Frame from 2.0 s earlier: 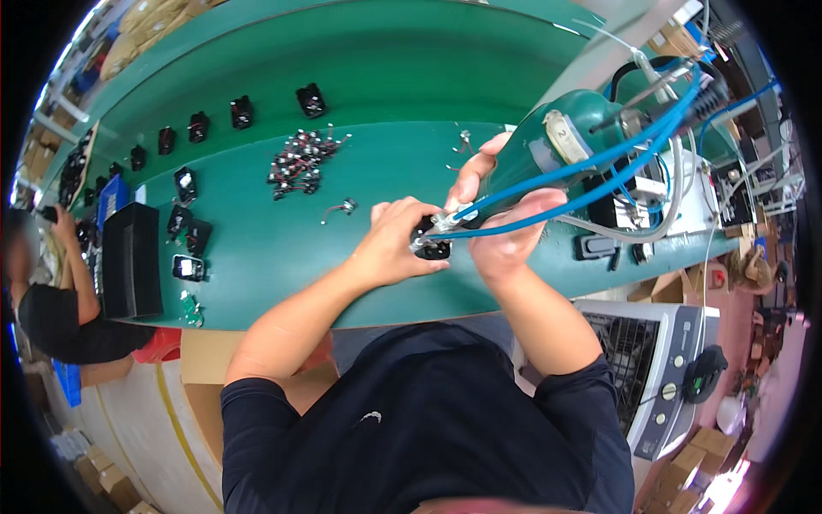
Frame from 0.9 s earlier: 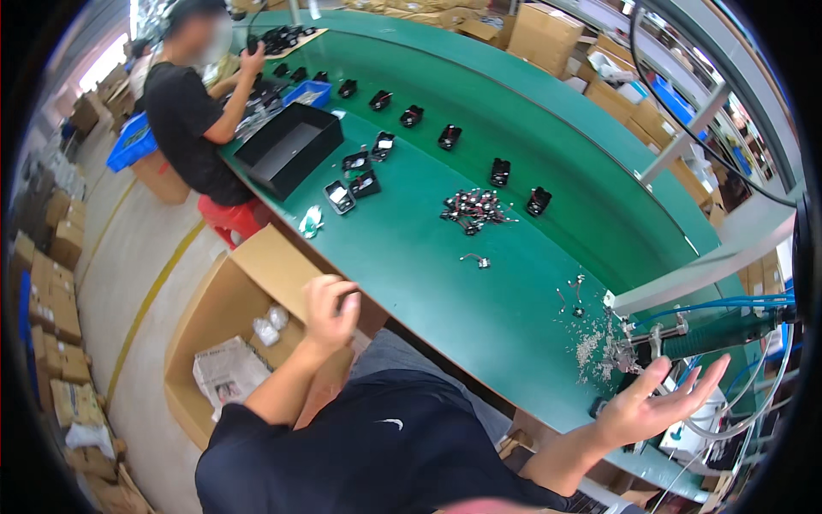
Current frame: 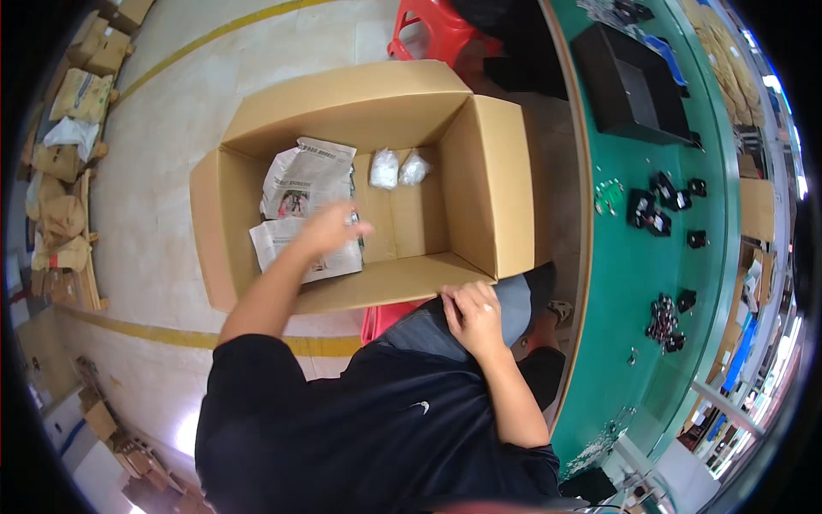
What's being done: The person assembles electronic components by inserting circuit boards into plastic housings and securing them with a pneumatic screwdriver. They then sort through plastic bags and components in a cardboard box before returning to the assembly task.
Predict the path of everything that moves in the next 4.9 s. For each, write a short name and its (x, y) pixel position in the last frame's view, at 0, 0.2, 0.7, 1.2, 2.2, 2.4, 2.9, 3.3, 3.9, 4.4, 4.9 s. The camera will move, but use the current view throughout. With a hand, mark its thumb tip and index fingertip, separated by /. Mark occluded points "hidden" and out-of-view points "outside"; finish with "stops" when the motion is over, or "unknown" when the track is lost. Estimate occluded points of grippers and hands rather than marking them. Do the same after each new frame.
large cardboard box: (372, 193) (372, 193) (372, 193) (347, 186) (358, 160) (357, 157) (363, 149) (350, 186) (387, 207) stops
newspaper sheet: (306, 206) (305, 201) (331, 219) (411, 193) (394, 195) (394, 195) (394, 195) (394, 195) (463, 195) (470, 190) (470, 190)
small white plastic bundle: (384, 168) (384, 168) (384, 168) (384, 168) (384, 168) (384, 168) (384, 168) (384, 168) (384, 168) (401, 154) (404, 149)
left hand: (364, 244)/(359, 212) (298, 203)/(289, 160) (356, 254)/(356, 231) (391, 188)/(401, 197) (319, 268)/(317, 262) (310, 261)/(308, 254) (292, 239)/(298, 232) (328, 297)/(321, 294) (372, 224)/(374, 221) (391, 204)/(392, 190) (383, 182)/(382, 181)
right hand: (447, 298)/(447, 291) (438, 276)/(440, 271) (438, 276)/(443, 276) (436, 272)/(439, 273) (471, 224)/(487, 216) (479, 221)/(489, 214) (487, 216)/(485, 210) (478, 286)/(479, 263) (433, 203)/(437, 196) (391, 164)/(404, 159) (402, 153)/(403, 152)

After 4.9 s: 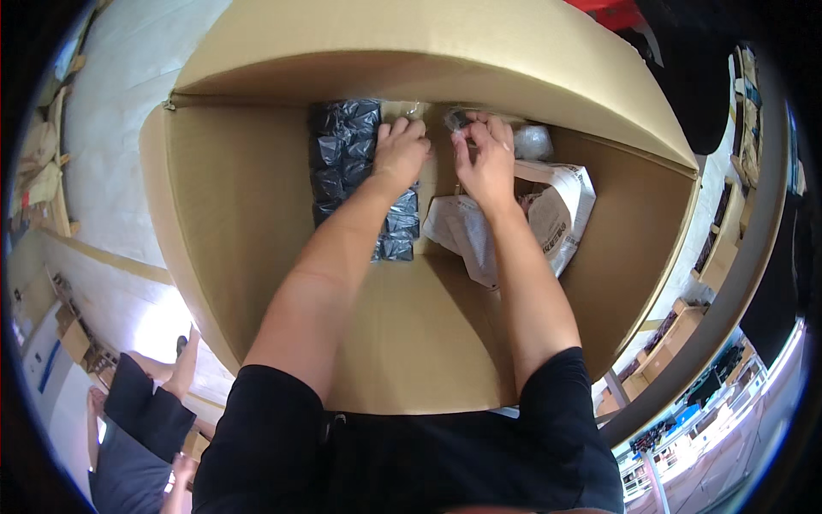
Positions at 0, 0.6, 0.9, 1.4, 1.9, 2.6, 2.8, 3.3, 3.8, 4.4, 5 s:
small white plastic bundle: (478, 139) (498, 174) stops
bunch of clear plastic bags: (357, 173) (357, 173) (357, 173) (357, 173) (357, 173) (357, 173) (357, 173) (357, 173) (357, 173) (366, 174) (431, 201)
left hand: (423, 155)/(421, 152) (424, 124)/(440, 117) (413, 222)/(415, 218) (431, 216)/(422, 211) (399, 142)/(404, 139) (374, 243)/(373, 243) (373, 247)/(373, 244) (381, 222)/(381, 223) (382, 198)/(377, 194) (371, 188)/(367, 184) (384, 151)/(380, 145)
right hand: (467, 132)/(468, 130) (441, 192)/(433, 183) (439, 196)/(438, 190) (461, 232)/(460, 229) (416, 239)/(420, 236) (415, 217)/(412, 206) (409, 222)/(408, 215) (389, 230)/(401, 227) (437, 211)/(438, 203) (375, 162)/(390, 169) (380, 191)/(381, 190)

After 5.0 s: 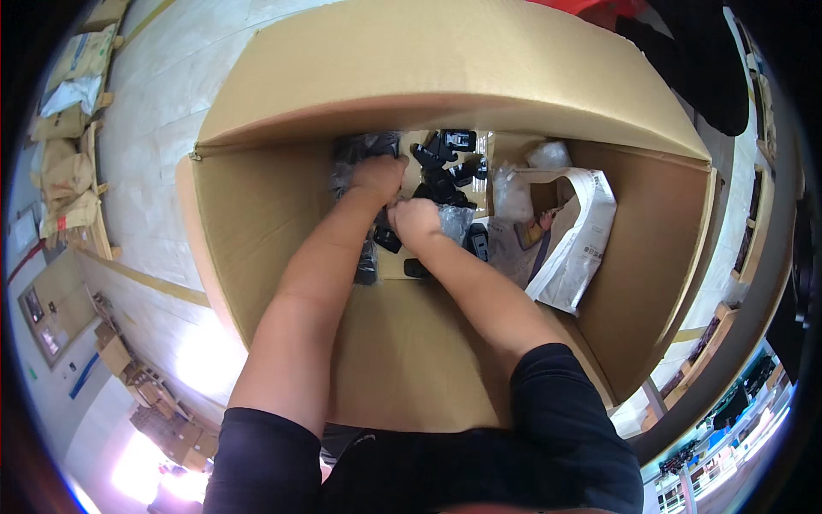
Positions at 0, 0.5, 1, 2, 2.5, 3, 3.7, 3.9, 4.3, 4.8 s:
bunch of clear plastic bags: (443, 225) (448, 258) (383, 185) (408, 230) (418, 206) (430, 204) (393, 201) (397, 205) (397, 215) (410, 273)
left hand: (399, 179)/(395, 174) (409, 202)/(404, 201) (405, 228)/(403, 229) (366, 212)/(359, 201) (372, 188)/(367, 178) (350, 168)/(353, 164) (347, 169)/(358, 163) (346, 174)/(373, 164) (355, 182)/(381, 175) (431, 241)/(421, 233)
right hand: (400, 218)/(401, 217) (437, 225)/(440, 227) (391, 135)/(408, 138) (397, 194)/(407, 188) (397, 170)/(407, 169) (469, 172)/(488, 174) (462, 201)/(473, 189) (446, 212)/(462, 204) (444, 203)/(451, 184) (466, 173)/(478, 174)

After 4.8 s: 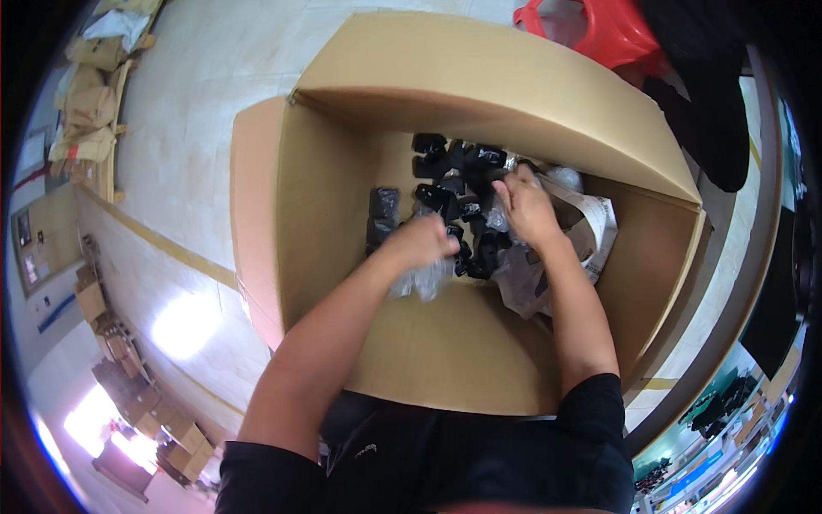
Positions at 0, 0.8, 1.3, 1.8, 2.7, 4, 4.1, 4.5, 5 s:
bunch of clear plastic bags: (424, 267) (397, 348) (405, 344) (413, 342) (419, 341) (410, 312) (517, 289) (481, 265) (401, 262)
left hand: (454, 238)/(444, 231) (446, 381)/(450, 362) (440, 373)/(442, 363) (445, 372)/(444, 359) (445, 370)/(447, 355) (443, 354)/(455, 340) (429, 318)/(455, 297) (452, 215)/(466, 195) (410, 256)/(448, 234)
right hand: (497, 184)/(507, 187) (424, 218)/(418, 211) (484, 194)/(489, 187) (408, 218)/(422, 220) (431, 249)/(448, 244) (499, 265)/(505, 261) (510, 265)/(520, 260) (482, 294)/(510, 303) (424, 263)/(436, 236)

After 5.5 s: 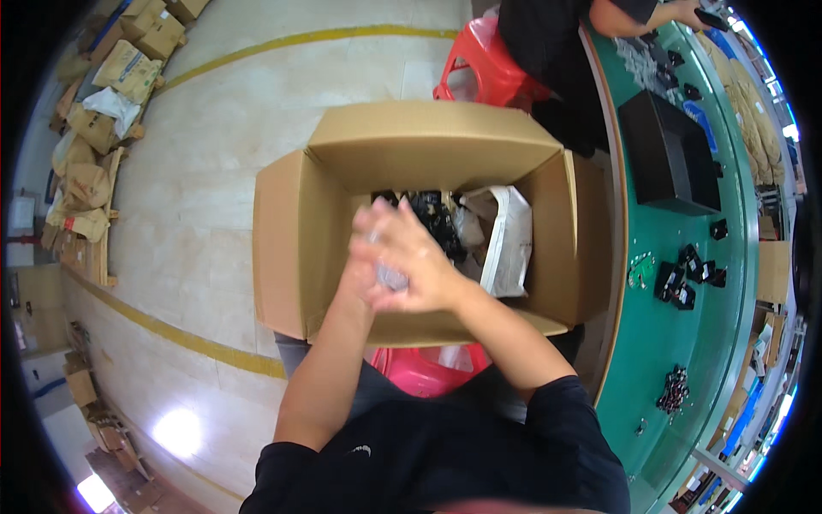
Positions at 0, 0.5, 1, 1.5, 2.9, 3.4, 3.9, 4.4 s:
bunch of clear plastic bags: (389, 267) (385, 257) (426, 206) (405, 265) (470, 297) (477, 326) (480, 357) (522, 389)
single clear plastic bag: (363, 293) (363, 293) (363, 293) (370, 291) (397, 242) (418, 261) (437, 374) (454, 422)
left hand: (385, 245)/(395, 218) (349, 228)/(402, 212) (392, 213)/(384, 220) (367, 274)/(369, 274) (384, 247)/(382, 244) (395, 239)/(393, 233) (391, 321)/(401, 298) (467, 430)/(453, 413)
right hand: (378, 307)/(373, 228) (370, 253)/(370, 225) (410, 208)/(409, 196) (402, 268)/(401, 264) (438, 262)/(459, 279) (451, 292)/(463, 304) (468, 327)/(463, 326) (501, 375)/(512, 378)

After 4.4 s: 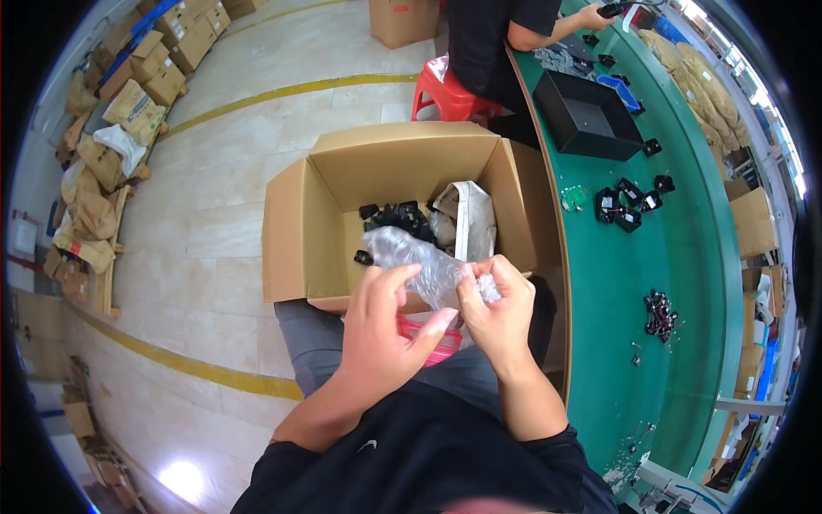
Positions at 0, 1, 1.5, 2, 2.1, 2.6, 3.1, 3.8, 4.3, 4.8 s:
bunch of clear plastic bags: (483, 287) (462, 360) (458, 409) (474, 417) (484, 412) (468, 346) (459, 342) (461, 300) (437, 269) (427, 268)
single clear plastic bag: (411, 260) (399, 280) (407, 298) (418, 309) (424, 313) (436, 305) (430, 300) (421, 278) (420, 268) (420, 254)
left hand: (437, 313)/(414, 270) (398, 308)/(411, 293) (411, 325)/(422, 310) (417, 324)/(426, 308) (421, 327)/(431, 310) (440, 328)/(452, 310) (437, 327)/(449, 311) (446, 307)/(451, 289) (446, 294)/(444, 292) (427, 272)/(415, 270)
right hand: (460, 273)/(472, 279) (461, 320)/(456, 343) (453, 407)/(446, 388) (458, 414)/(458, 407) (471, 401)/(470, 395) (480, 329)/(463, 332) (459, 338)/(448, 320) (461, 301)/(464, 282) (457, 281)/(457, 267) (432, 277)/(433, 257)

